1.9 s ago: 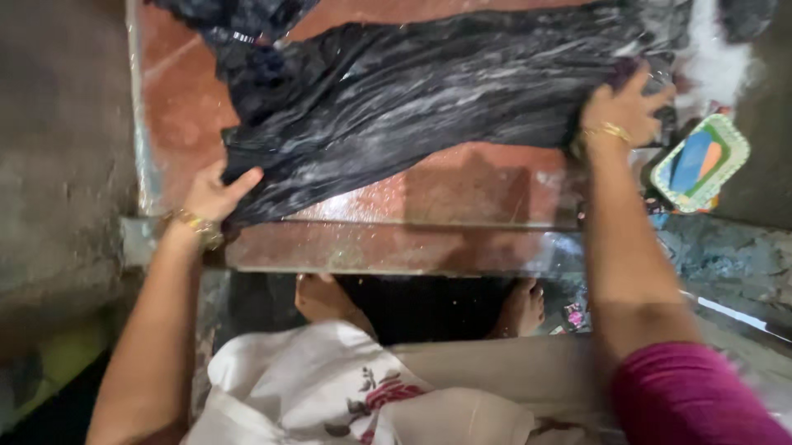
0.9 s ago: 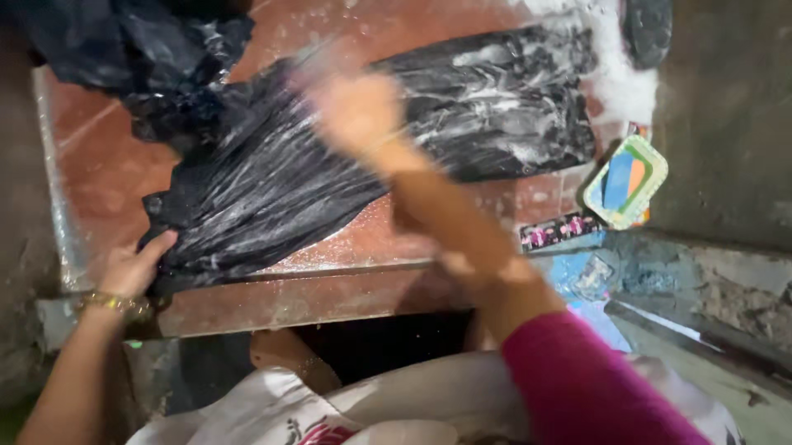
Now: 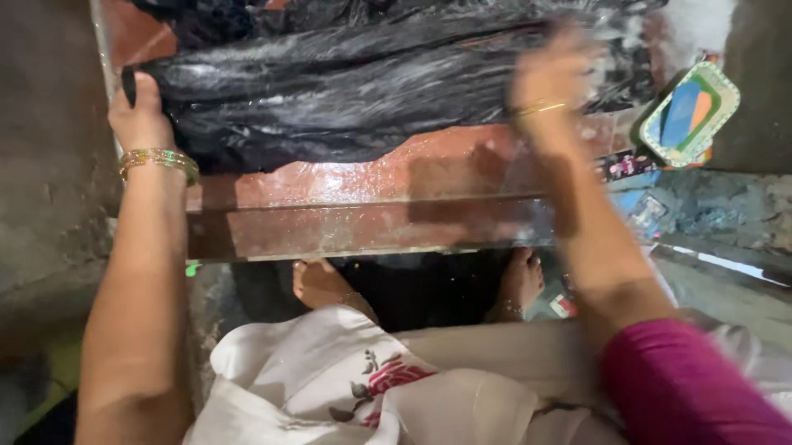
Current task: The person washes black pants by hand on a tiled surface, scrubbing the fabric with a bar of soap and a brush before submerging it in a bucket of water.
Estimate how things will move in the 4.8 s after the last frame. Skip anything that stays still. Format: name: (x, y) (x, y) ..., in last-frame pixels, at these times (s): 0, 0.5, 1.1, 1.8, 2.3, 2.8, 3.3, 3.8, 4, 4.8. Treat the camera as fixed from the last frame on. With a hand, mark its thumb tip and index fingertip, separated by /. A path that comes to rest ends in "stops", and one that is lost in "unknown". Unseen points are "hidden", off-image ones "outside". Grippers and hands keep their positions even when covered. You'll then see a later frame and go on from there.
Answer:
black pants: (384, 80) (385, 58) (386, 87) (381, 86) (370, 100) (370, 89) (381, 87) (374, 89) (367, 81) (373, 83)
black scrub brush with pink bristles: (572, 43) (672, 41) (673, 43) (487, 54) (516, 4) outside outside outside outside (403, 119)
left hand: (142, 74)/(153, 78) (132, 32)/(120, 32) (168, 140)/(145, 118) (334, 157)/(307, 105) (303, 167)/(278, 151) (298, 161)/(271, 147) (303, 156)/(272, 139) (300, 150)/(272, 132) (300, 150)/(271, 131) (305, 156)/(274, 138)
right hand: (516, 50)/(549, 17) (629, 46)/(673, 12) (608, 44)/(651, 12) (432, 105)/(454, 74) (466, 50)/(471, 20) (542, 11)/outside outside outside (475, 13)/outside (392, 144)/(384, 107)

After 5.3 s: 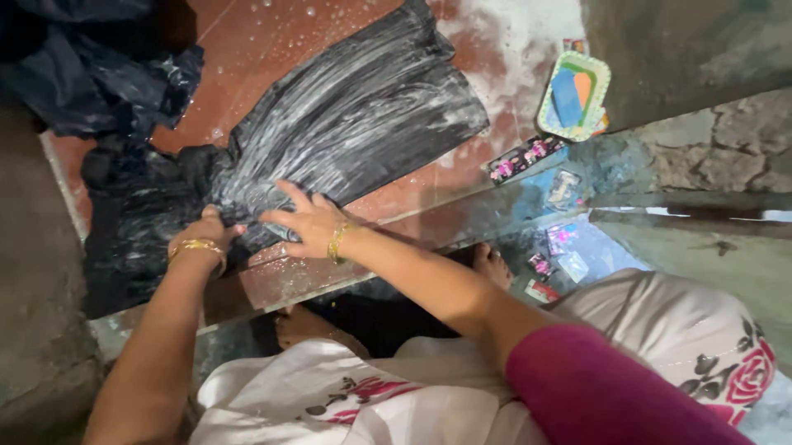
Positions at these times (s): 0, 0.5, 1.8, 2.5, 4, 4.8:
black pants: (285, 155) (286, 165) (296, 134) (320, 135) (318, 125) (305, 123)
black scrub brush with pink bristles: (275, 210) (519, 44) stops
blue soap bar: (566, 98) (566, 98) (566, 98) (271, 36) (257, 160) (267, 157)
left hand: (245, 226)/(214, 218) (244, 222)/(221, 220) (253, 165)/(224, 118) (346, 229)/(345, 172) (230, 217)/(195, 197) (217, 213)/(196, 205)
right hand: (283, 228)/(273, 204) (549, 66)/(567, 45) (316, 115)/(313, 70) (281, 50)/(269, 5) (264, 199)/(246, 155) (666, 222)/(648, 186)

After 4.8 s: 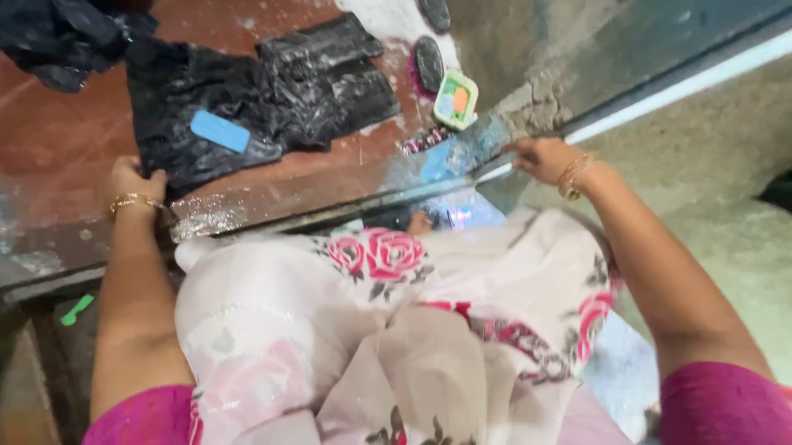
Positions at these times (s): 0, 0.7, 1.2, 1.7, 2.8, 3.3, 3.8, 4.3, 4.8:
black pants: (260, 105) (247, 108) (247, 108) (241, 123) (261, 86) (255, 100) (261, 86) (258, 87) (277, 94)
blue soap bar: (220, 131) (193, 145) (144, 132) (87, 116) (131, 79) (112, 119) (155, 97) (158, 95) (75, 121)
left hand: (165, 174)/(143, 166) (245, 137)/(204, 114) (92, 102)/(72, 66) (91, 99)/(53, 70) (181, 83)/(162, 61) (152, 115)/(112, 94) (189, 103)/(153, 66) (179, 104)/(149, 76) (107, 90)/(106, 96)
right hand: (512, 166)/(501, 148) (321, 149)/(324, 108) (316, 162)/(309, 109) (349, 98)/(349, 86) (330, 116)/(352, 81) (331, 119)/(345, 82) (334, 124)/(342, 89) (336, 127)/(343, 89) (341, 123)/(354, 86)

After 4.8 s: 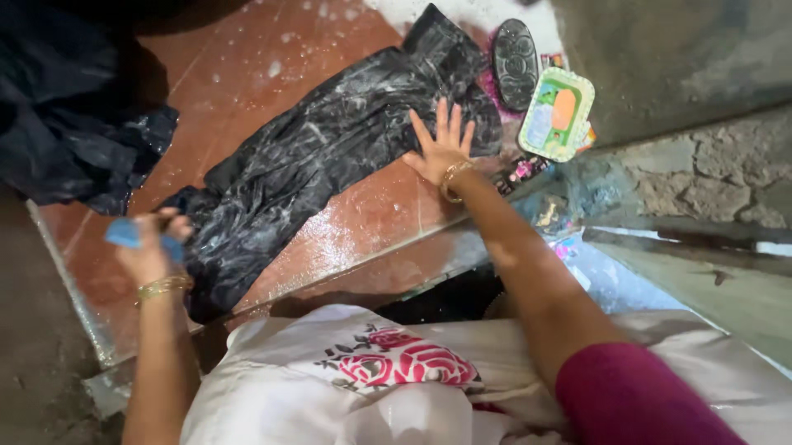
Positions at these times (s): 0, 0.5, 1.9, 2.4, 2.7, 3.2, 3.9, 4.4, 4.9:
black pants: (328, 148) (311, 138) (317, 173) (307, 135) (272, 134) (302, 139) (301, 152) (326, 175) (314, 166)
black scrub brush with pink bristles: (514, 64) (514, 64) (514, 64) (514, 64) (481, 69) (451, 74) (412, 102) (409, 88) (402, 91)
left hand: (154, 209)/(157, 210) (356, 169)/(353, 146) (297, 225)/(276, 184) (247, 184)/(240, 147) (238, 225)/(197, 198) (213, 262)/(190, 267) (207, 303)/(197, 310) (200, 295)/(190, 298) (197, 291)/(187, 300)
right hand: (408, 161)/(417, 111) (366, 134)/(343, 143) (341, 153)/(333, 123) (354, 168)/(353, 122) (461, 105)/(497, 58) (445, 98)/(453, 57) (373, 142)/(385, 106) (380, 111)/(392, 80) (384, 127)/(382, 98)

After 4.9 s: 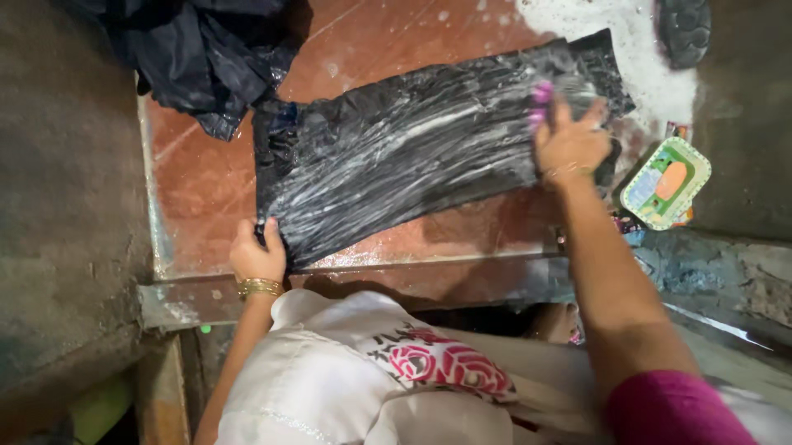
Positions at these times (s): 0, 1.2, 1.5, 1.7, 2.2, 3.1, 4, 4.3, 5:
black pants: (427, 142) (416, 157) (395, 169) (377, 169) (379, 175) (384, 80) (433, 153) (457, 158) (436, 148)
black scrub brush with pink bristles: (563, 104) (664, 126) (357, 204) (599, 77) (492, 83) (764, 74) (591, 116) (324, 196) (552, 116)
left hand: (273, 219)/(260, 223) (174, 216)/(188, 205) (122, 234)/(143, 239) (123, 240)/(150, 235) (160, 241)/(177, 231) (99, 144)/(95, 115) (299, 228)/(289, 223) (300, 229)/(291, 225) (247, 226)/(247, 227)
right hand: (516, 130)/(528, 100) (593, 155)/(616, 127) (387, 216)/(375, 185) (543, 107)/(568, 71) (470, 119)/(494, 83) outside/(771, 23) (550, 133)/(581, 95) (349, 230)/(343, 194) (532, 142)/(554, 113)

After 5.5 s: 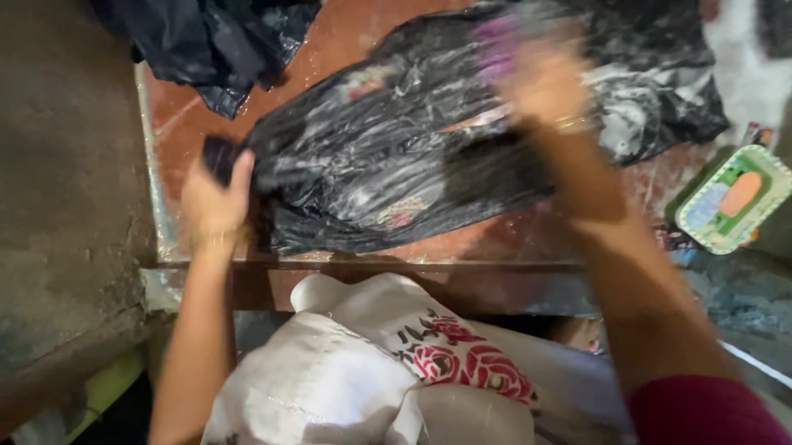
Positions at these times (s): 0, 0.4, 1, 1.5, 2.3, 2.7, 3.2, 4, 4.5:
black pants: (458, 130) (479, 114) (459, 129) (449, 123) (405, 149) (414, 142) (403, 144) (379, 155) (384, 139)
black scrub brush with pink bristles: (526, 40) (253, 176) (311, 183) (381, 122) (531, 138) (365, 201) (361, 203) (593, 79) (555, 56)
left hand: (254, 161)/(234, 164) (262, 217)/(266, 220) (195, 177)/(217, 159) (195, 190)/(171, 174) (368, 218)/(347, 165) (355, 214)/(329, 194) (336, 213)/(314, 192) (338, 215)/(316, 191) (333, 206)/(311, 183)
right hand: (501, 88)/(516, 62) (296, 187)/(289, 152) (320, 213)/(305, 173) (377, 176)/(369, 143) (504, 169)/(509, 131) (409, 208)/(406, 170) (383, 227)/(381, 196) (539, 110)/(558, 82) (527, 91)/(531, 65)

